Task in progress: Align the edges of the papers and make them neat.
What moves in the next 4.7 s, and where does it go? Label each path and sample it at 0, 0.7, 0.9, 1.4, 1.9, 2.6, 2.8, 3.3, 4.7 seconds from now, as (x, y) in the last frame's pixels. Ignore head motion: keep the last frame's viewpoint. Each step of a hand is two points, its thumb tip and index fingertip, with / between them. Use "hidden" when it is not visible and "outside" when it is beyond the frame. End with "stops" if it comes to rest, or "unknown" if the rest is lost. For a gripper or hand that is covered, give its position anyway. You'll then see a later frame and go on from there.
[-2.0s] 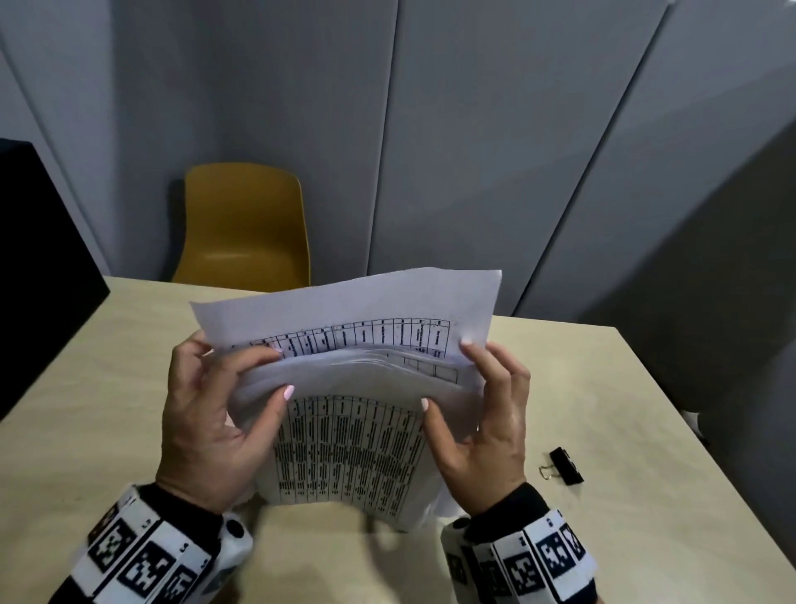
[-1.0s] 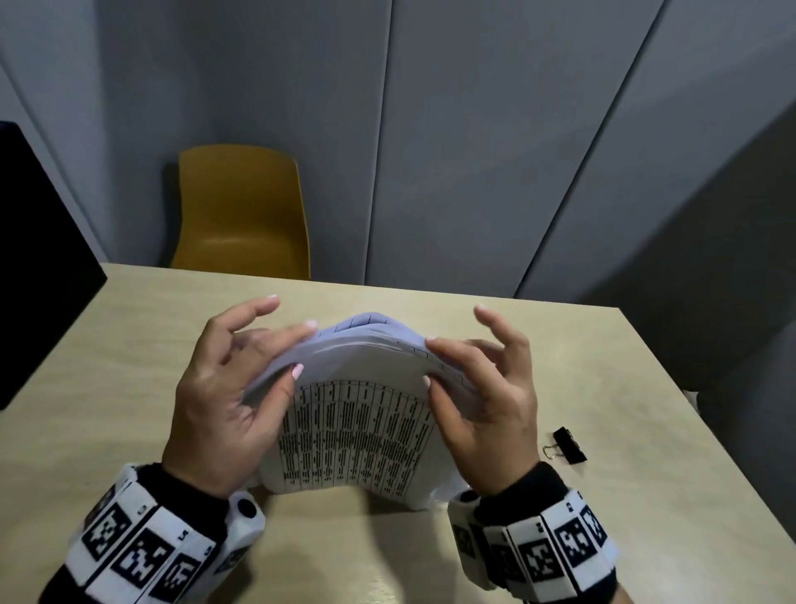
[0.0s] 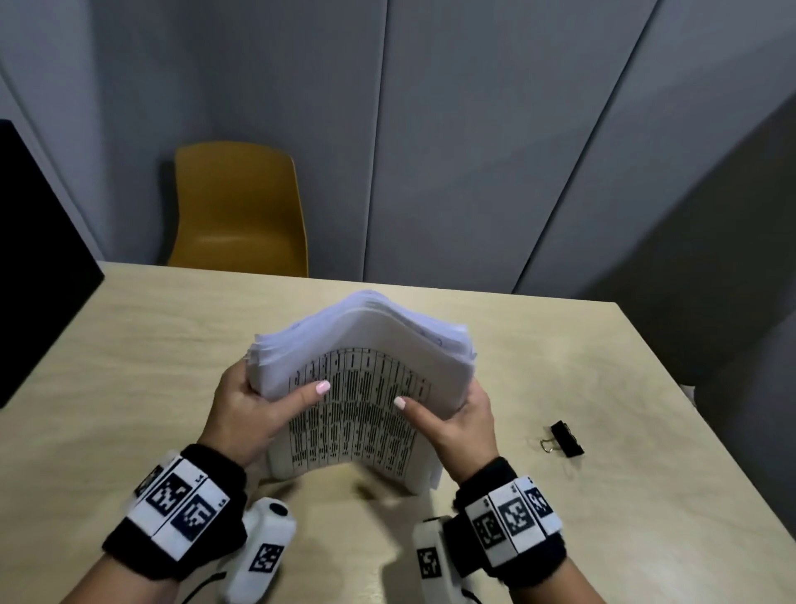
stack of printed papers: (358, 386) (359, 384) (357, 384) (359, 377) (359, 377) (360, 394) (360, 376) (363, 368) (356, 383)
left hand: (325, 393)/(308, 344) (254, 333)/(244, 293) (246, 313)/(252, 294) (239, 303)/(257, 300) (240, 294)/(257, 297) (296, 359)/(264, 296) (311, 344)/(305, 347) (305, 346)/(264, 293) (275, 348)/(272, 286)
right hand: (399, 406)/(425, 366) (456, 339)/(453, 315) (459, 306)/(450, 331) (463, 307)/(449, 332) (465, 306)/(454, 336) (430, 359)/(435, 334) (425, 349)/(430, 325) (432, 368)/(440, 347) (437, 369)/(455, 299)

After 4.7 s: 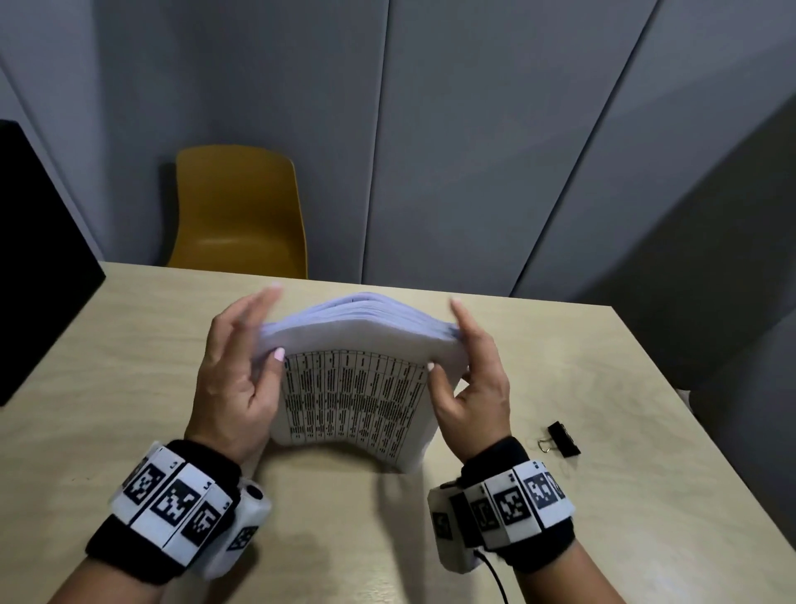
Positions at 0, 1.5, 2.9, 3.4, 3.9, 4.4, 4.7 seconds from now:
stack of printed papers: (358, 380) (364, 377) (360, 394) stops
left hand: (279, 346)/(277, 285) (314, 394)/(313, 390) (289, 401)/(279, 381) (288, 396)/(281, 374) (257, 352)/(254, 333) (258, 339)/(266, 354) (262, 336)/(267, 364)
right hand: (437, 367)/(455, 299) (409, 407)/(407, 399) (431, 418)/(442, 398) (445, 410)/(454, 385) (476, 365)/(478, 343) (468, 362)/(469, 348) (471, 343)/(471, 356)

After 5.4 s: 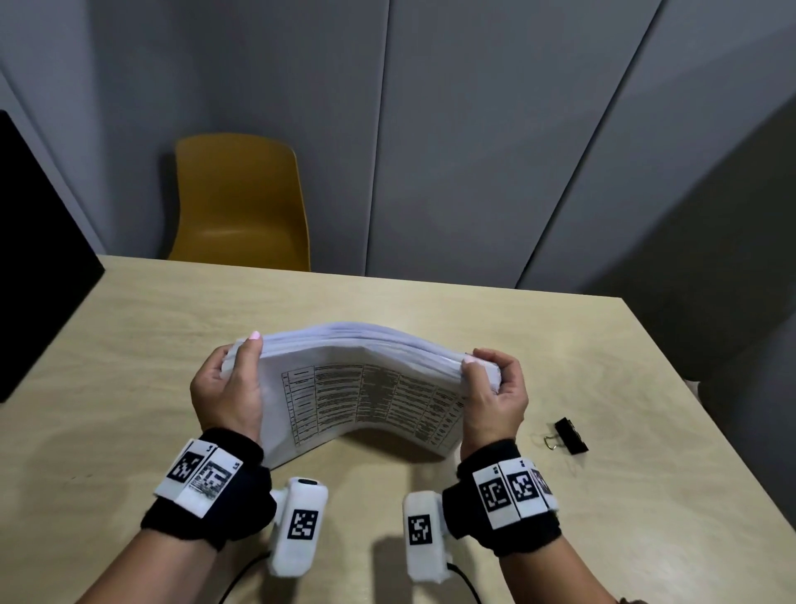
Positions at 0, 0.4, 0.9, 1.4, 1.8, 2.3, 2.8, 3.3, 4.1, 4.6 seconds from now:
stack of printed papers: (361, 386) (363, 388) (360, 391) (358, 381) (359, 396) (361, 391) (362, 390) (365, 345) (372, 356) (372, 376)
left hand: (254, 331)/(265, 355) (257, 326)/(263, 355) (252, 331)/(253, 371) (284, 371)/(277, 359) (287, 388)/(276, 377) (290, 397)/(280, 391) (294, 412)/(286, 402) (314, 396)/(315, 380) (317, 373)/(307, 351) (314, 365)/(310, 351)
right hand: (469, 359)/(473, 354) (475, 337)/(470, 367) (474, 358)/(464, 359) (437, 391)/(438, 365) (430, 404)/(438, 383) (435, 411)/(440, 393) (426, 425)/(431, 406) (430, 392)/(430, 371) (424, 386)/(431, 368) (427, 379)/(444, 353)

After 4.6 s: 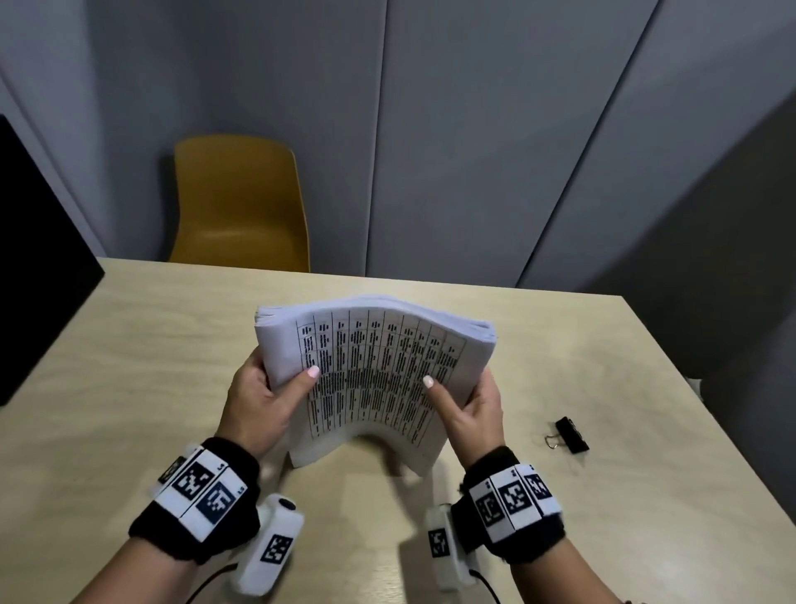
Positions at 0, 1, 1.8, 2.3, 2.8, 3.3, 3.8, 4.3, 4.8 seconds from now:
left hand: (313, 366)/(308, 352) (275, 333)/(289, 289) (278, 320)/(279, 289) (276, 332)/(294, 280) (300, 336)/(310, 281) (281, 321)/(305, 310) (330, 355)/(330, 333) (321, 398)/(317, 373) (325, 413)/(319, 393)
right hand: (425, 379)/(443, 353) (464, 338)/(485, 333) (464, 335)/(465, 330) (453, 347)/(450, 294) (440, 355)/(453, 298) (468, 343)/(459, 320) (425, 376)/(426, 360) (421, 409)/(421, 390) (416, 425)/(416, 408)

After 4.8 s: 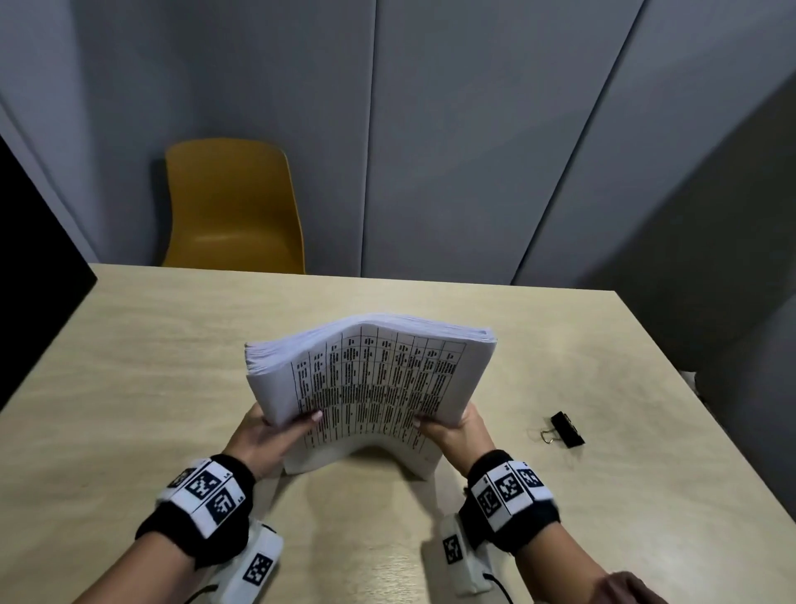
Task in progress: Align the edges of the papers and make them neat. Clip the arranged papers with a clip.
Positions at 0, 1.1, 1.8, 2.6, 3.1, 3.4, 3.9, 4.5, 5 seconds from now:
stack of printed papers: (368, 389) (392, 460) (381, 492) (375, 500) (380, 500) (391, 498) (404, 494) (409, 494) (400, 476)
black binder clip: (566, 430) (556, 417) (451, 453) (458, 455) (465, 464) (450, 384) (451, 386) (463, 398) (445, 377)
left hand: (321, 413)/(314, 394) (352, 455)/(349, 446) (332, 491)/(334, 472) (340, 512)/(333, 478) (344, 511)/(337, 479) (350, 503)/(347, 479) (367, 502)/(361, 486) (376, 494)/(368, 481) (360, 494)/(361, 465)
right hand: (412, 423)/(411, 407) (555, 423)/(548, 426) (438, 429)/(449, 438) (449, 424)/(466, 434) (456, 456)/(454, 404) (448, 376)/(462, 351) (453, 376)/(467, 346) (441, 439)/(436, 409) (444, 356)/(432, 377)

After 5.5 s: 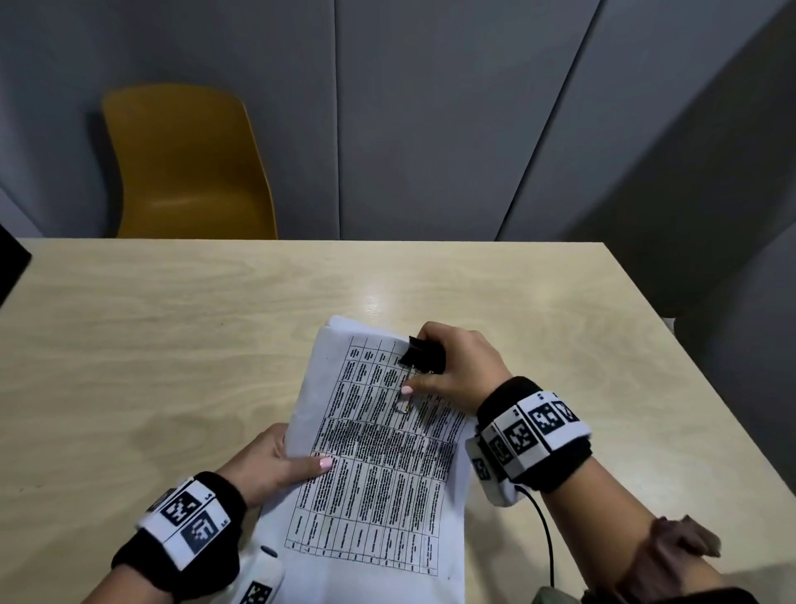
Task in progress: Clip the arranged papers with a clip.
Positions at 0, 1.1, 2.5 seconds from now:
stack of printed papers: (378, 455) (357, 435) (353, 395)
black binder clip: (423, 355) (368, 318) (359, 314)
left hand: (342, 472)/(345, 443) (302, 396)/(303, 397) (288, 426)/(281, 395)
right hand: (393, 391)/(414, 354) (436, 375)/(436, 365) (426, 436)/(433, 398)

